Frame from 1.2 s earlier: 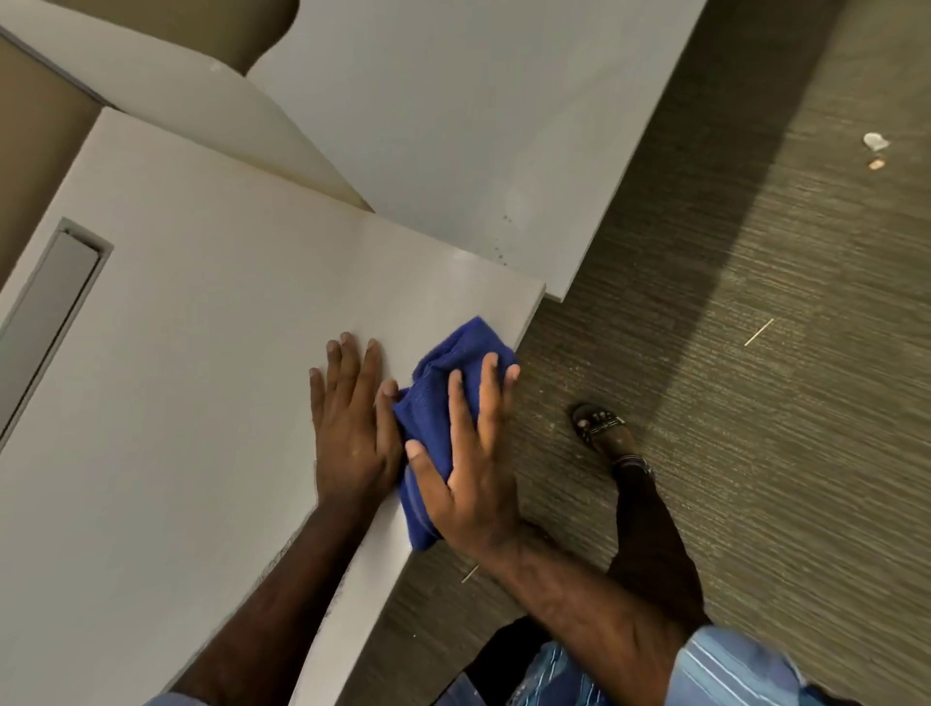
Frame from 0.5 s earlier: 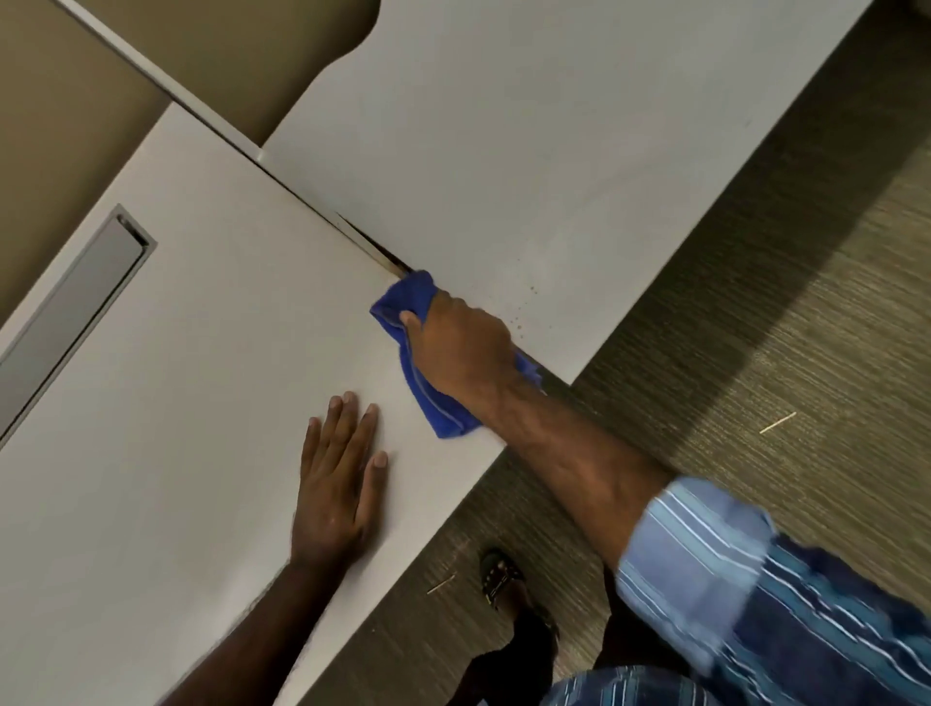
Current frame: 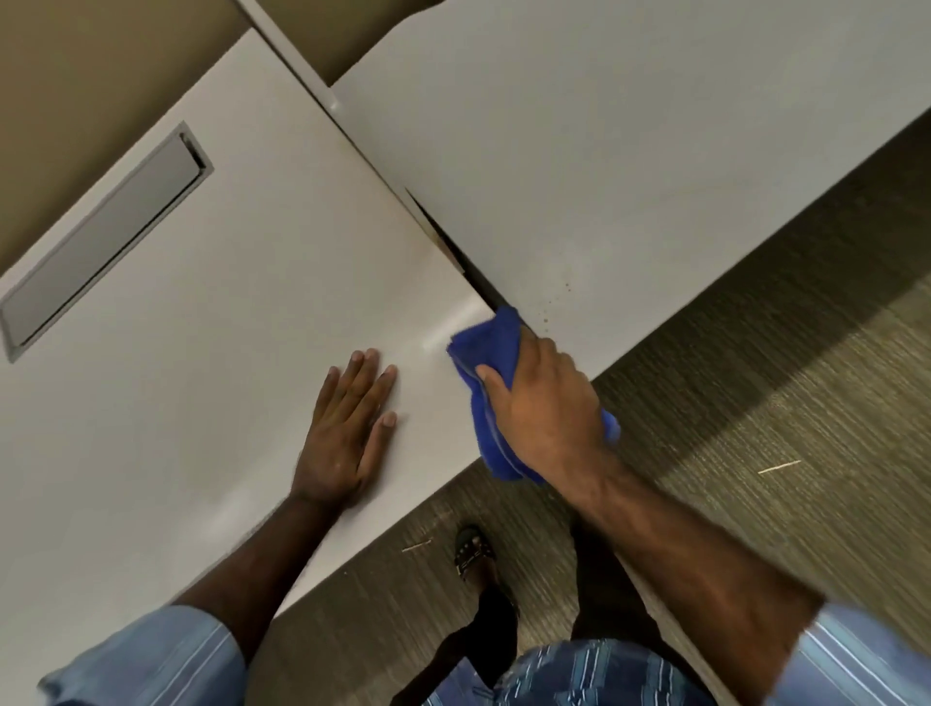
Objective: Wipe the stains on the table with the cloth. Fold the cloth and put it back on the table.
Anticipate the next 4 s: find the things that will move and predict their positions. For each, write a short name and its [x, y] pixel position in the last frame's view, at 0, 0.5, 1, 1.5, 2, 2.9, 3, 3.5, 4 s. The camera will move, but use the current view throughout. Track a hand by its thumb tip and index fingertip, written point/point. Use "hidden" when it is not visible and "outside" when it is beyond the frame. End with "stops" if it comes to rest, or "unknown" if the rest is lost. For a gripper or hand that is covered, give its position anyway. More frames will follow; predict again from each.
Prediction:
blue cloth: [502, 393] [441, 318] [562, 426] [390, 467] [302, 512] [155, 585] [129, 631] [108, 559] [169, 418]
left hand: [385, 412]/[385, 364] [388, 416]/[385, 366] [398, 400]/[420, 395] [303, 356]/[375, 394] [270, 496]/[293, 522] outside/[23, 590] outside outside [7, 357]/[87, 334]
right hand: [485, 368]/[521, 345] [420, 292]/[460, 272] [535, 375]/[549, 373] [357, 467]/[364, 413] [297, 517]/[237, 488] [197, 555]/[233, 420] [184, 583]/[227, 455] [164, 552]/[210, 458] [98, 323]/[130, 300]

